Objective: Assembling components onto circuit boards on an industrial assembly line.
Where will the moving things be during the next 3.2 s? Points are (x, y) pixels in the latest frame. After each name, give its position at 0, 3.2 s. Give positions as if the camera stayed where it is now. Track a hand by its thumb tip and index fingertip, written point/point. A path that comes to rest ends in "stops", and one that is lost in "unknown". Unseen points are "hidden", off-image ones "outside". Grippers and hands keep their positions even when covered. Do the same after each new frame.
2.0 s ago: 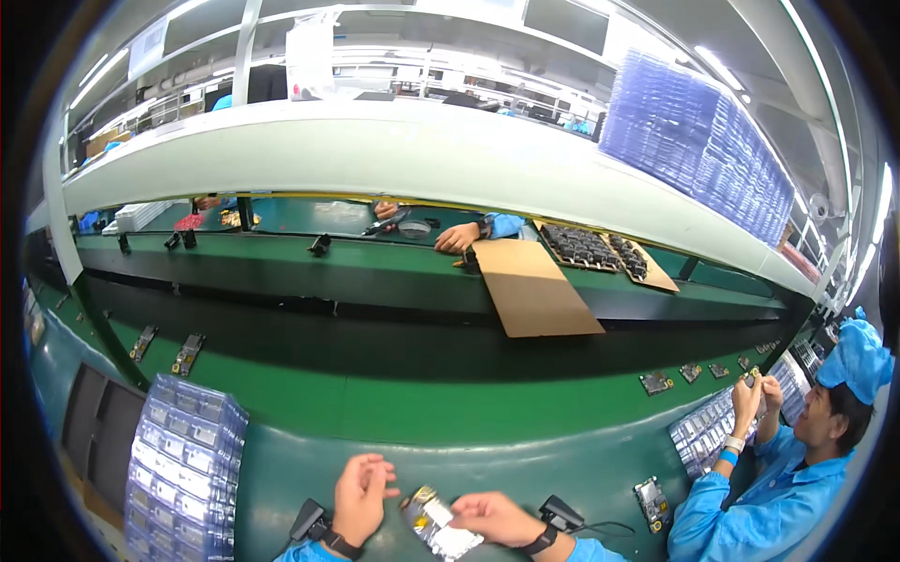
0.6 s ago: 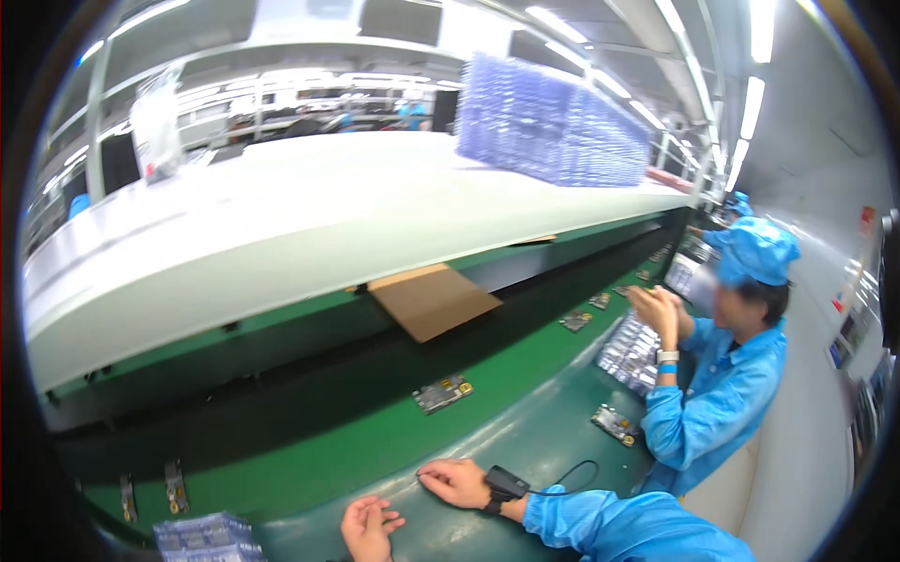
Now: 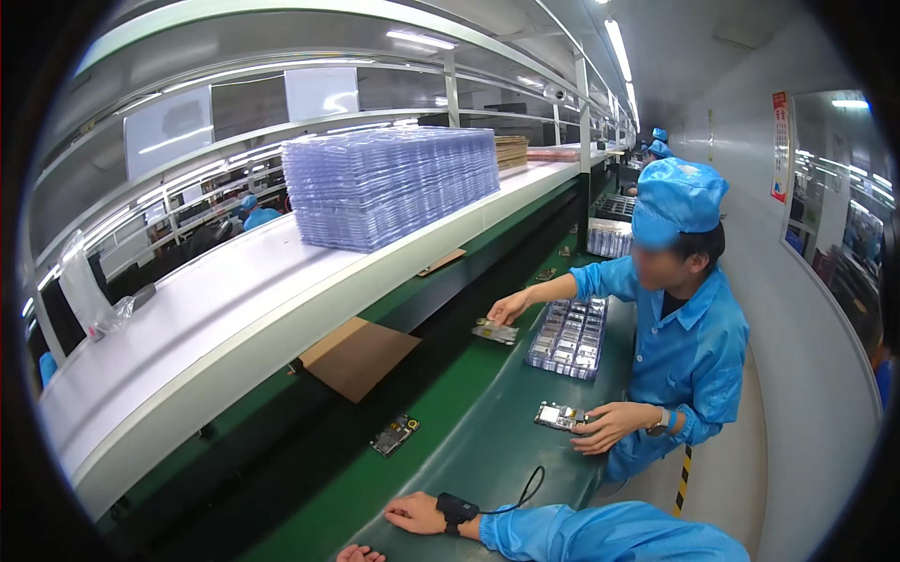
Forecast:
right hand: (387, 516)/(387, 513) (172, 342)/(202, 349)

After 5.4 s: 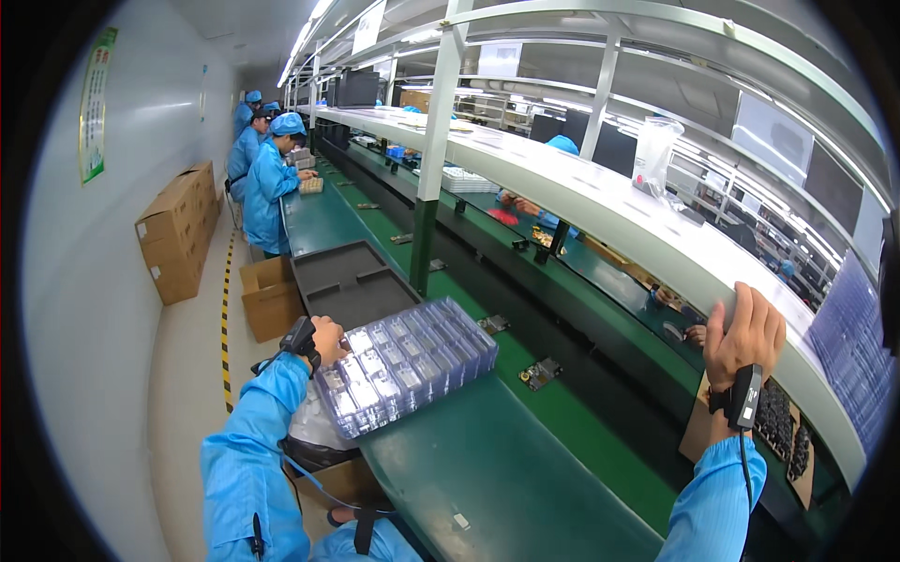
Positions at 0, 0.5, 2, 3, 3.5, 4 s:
circuit board with yellow ring: (540, 372) (540, 372) (540, 372) (634, 394) (651, 405) (647, 407)
small silver metal shield plate: hidden (641, 422) (585, 474) (631, 438) (635, 449) (631, 451)
left hand: (344, 354)/(338, 339) (368, 345)/(356, 341) (563, 415)/(552, 390) (614, 419)/(626, 408) (614, 437)/(631, 427) (617, 436)/(635, 425)
right hand: (726, 306)/(745, 282) (650, 426)/(654, 410) (585, 481)/(590, 476) (627, 450)/(639, 446) (627, 465)/(641, 454) (621, 467)/(637, 456)

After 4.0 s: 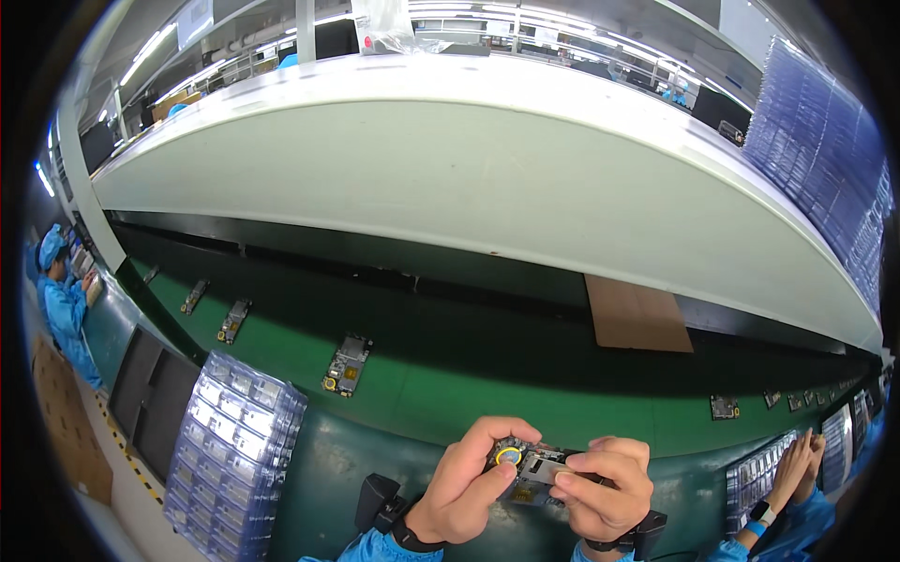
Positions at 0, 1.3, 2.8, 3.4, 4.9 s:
circuit board with yellow ring: (532, 472) (534, 476) (554, 415) (678, 404) (678, 404)
circuit board with yellow ring: (346, 364) (346, 364) (410, 375) (416, 369) (485, 426)
small silver metal shield plate: (543, 468) (540, 472) (547, 425) hidden hidden
left hand: (509, 464)/(528, 431) (521, 465)/(519, 450) (425, 400)/(394, 363) (409, 385)/(401, 357) (478, 415)/(470, 384)
right hand: (542, 493)/(556, 479) (537, 492)/(546, 485) (561, 413)/(559, 416) (529, 436)/(539, 416) (229, 512)/(211, 495)

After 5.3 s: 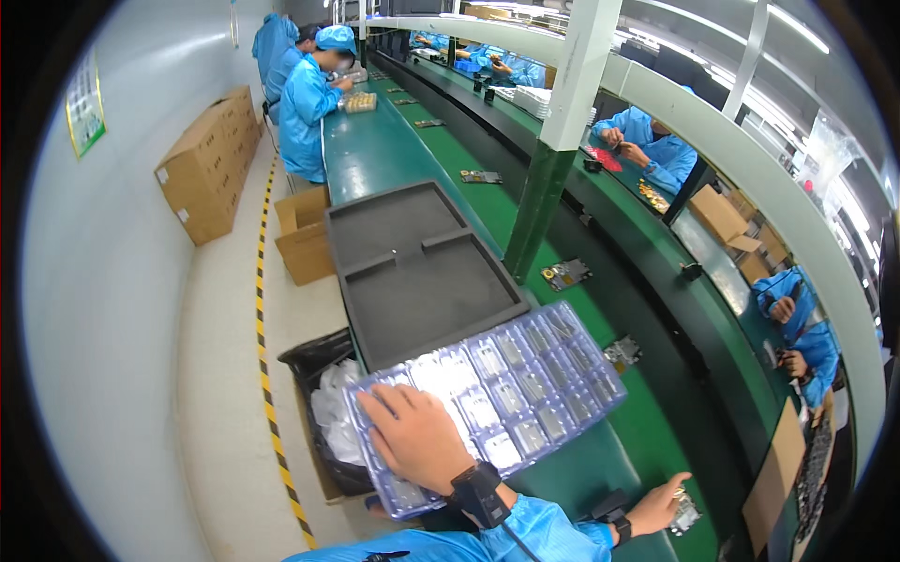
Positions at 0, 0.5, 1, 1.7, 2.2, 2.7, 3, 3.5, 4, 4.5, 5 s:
circuit board with yellow ring: (682, 511) (680, 503) (671, 501) (686, 519) (715, 554) outside outside outside outside outside outside
small silver metal shield plate: hidden (455, 364) (440, 372) (702, 533) (723, 557) outside outside outside outside outside outside
left hand: (677, 499)/(688, 478) (673, 495)/(683, 470) (666, 491)/(675, 466) (680, 502)/(695, 484) (718, 546)/(733, 526) (706, 561)/(731, 546) outside/(729, 548) outside/(728, 551) (718, 561)/(725, 551) (714, 557)/(726, 545) (699, 555)/(706, 550)
right hand: (378, 427)/(374, 397) (428, 397)/(438, 388) (456, 394)/(459, 384) (694, 549)/(704, 542) outside outside outside outside outside outside outside

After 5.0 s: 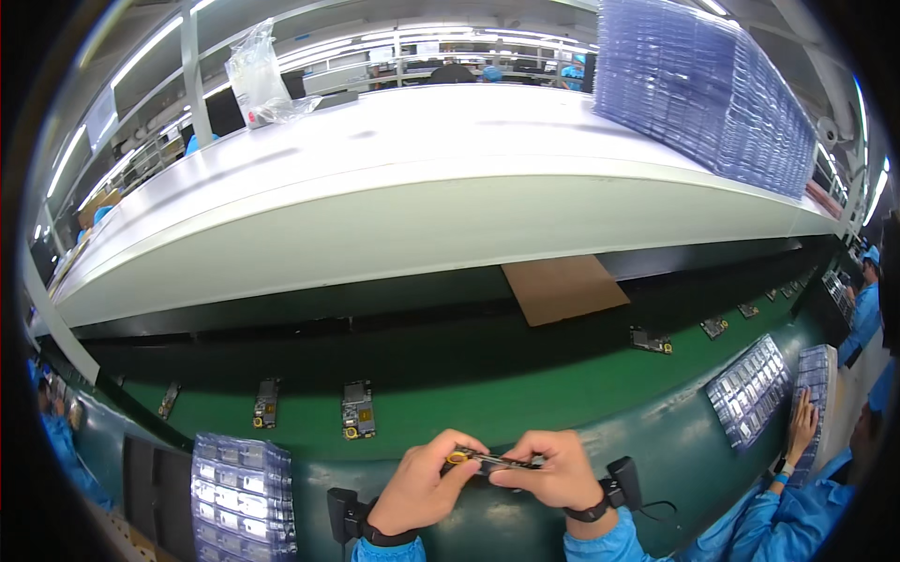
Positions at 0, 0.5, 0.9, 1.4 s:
circuit board with yellow ring: (495, 462) (460, 472) (495, 405) (524, 380)
circuit board with yellow ring: (359, 409) (359, 409) (373, 400) (377, 408)
left hand: (475, 462)/(477, 451) (446, 460)/(454, 443) (403, 410)/(364, 395) (381, 421)/(365, 401)
right hand: (494, 471)/(501, 462) (465, 475)/(476, 474) (496, 411)/(492, 417) (472, 433)/(470, 423)

